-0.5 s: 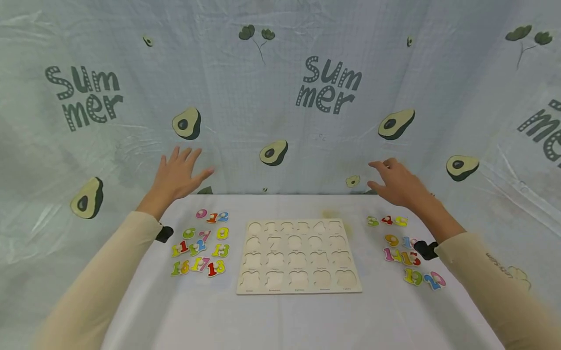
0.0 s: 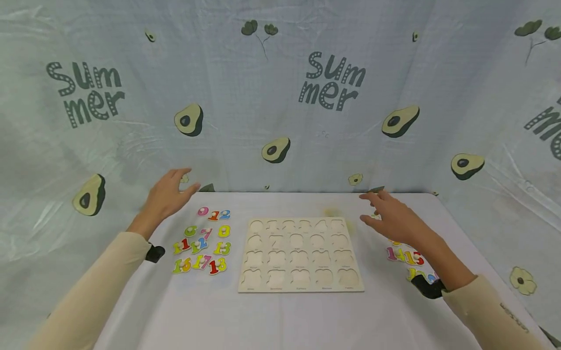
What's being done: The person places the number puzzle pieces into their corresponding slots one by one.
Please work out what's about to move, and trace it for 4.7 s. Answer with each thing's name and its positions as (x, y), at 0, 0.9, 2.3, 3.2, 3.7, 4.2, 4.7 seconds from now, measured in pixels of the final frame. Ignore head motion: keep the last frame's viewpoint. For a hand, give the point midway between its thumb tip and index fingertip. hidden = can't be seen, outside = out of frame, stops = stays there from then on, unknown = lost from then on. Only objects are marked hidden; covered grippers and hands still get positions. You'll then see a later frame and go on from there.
pink number 0 piece: (203, 211) (203, 211) (204, 209) (235, 213) (253, 220) (259, 224) (259, 224)
left hand: (190, 178) (196, 205) (199, 207) (230, 213) (248, 220) (254, 224) (254, 223)
right hand: (356, 209) (343, 259) stops

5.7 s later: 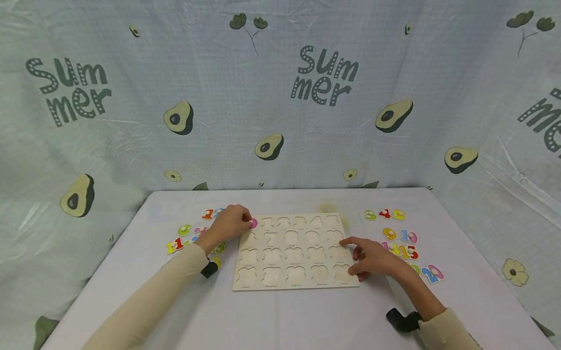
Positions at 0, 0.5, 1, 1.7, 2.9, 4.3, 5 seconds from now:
red number 1 piece: (208, 214) (208, 214) (208, 214) (209, 213) (208, 212) (243, 205) (264, 214)
left hand: (248, 223) (240, 214) (208, 201) (202, 214) (205, 210) (238, 205) (259, 214)

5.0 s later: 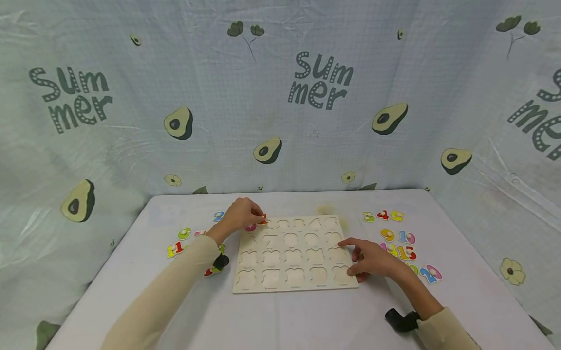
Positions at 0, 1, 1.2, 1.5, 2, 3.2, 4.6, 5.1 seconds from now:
blue number 2 piece: (218, 216) (218, 216) (218, 216) (218, 216) (218, 216) (218, 216) (224, 214) (236, 206)
left hand: (259, 219) (264, 226) (264, 225) (263, 226) (263, 226) (223, 208) (220, 211) (232, 205)

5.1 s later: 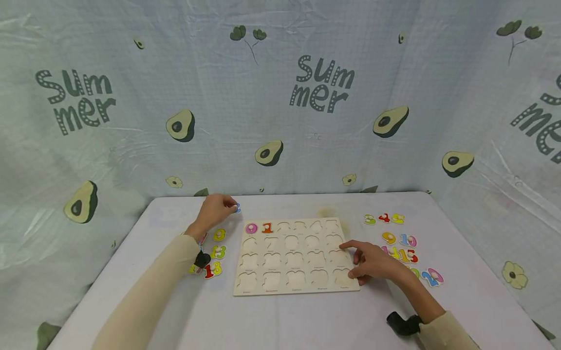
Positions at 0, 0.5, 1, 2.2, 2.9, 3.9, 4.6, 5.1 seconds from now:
blue number 2 piece: (238, 208) (259, 208) (277, 214) (287, 228) stops
left hand: (233, 208) (255, 206) (272, 213) (283, 226) (282, 226) (250, 230) (234, 254) (239, 267)

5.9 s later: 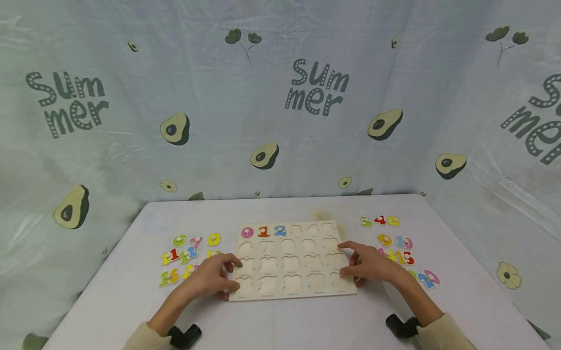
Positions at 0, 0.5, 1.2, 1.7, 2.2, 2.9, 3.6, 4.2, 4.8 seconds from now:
green number 3 piece: (366, 222) (366, 222) (366, 222) (366, 222) (366, 222) (365, 223) (362, 219) (343, 216) (323, 217)
right hand: (334, 261) (346, 246) (360, 215) (361, 216) (362, 220) (361, 223) (359, 218) (341, 215) (322, 216)

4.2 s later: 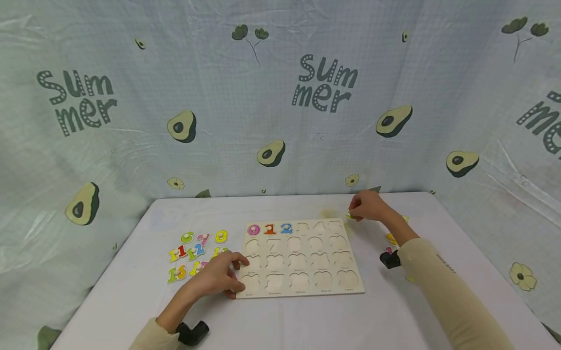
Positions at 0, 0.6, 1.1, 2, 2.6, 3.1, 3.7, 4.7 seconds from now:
green number 3 piece: (351, 214) (330, 214) (315, 218) (303, 226) stops
right hand: (348, 213) (328, 213) (311, 215) (300, 222) (298, 225) (298, 226) (298, 227) (332, 203)

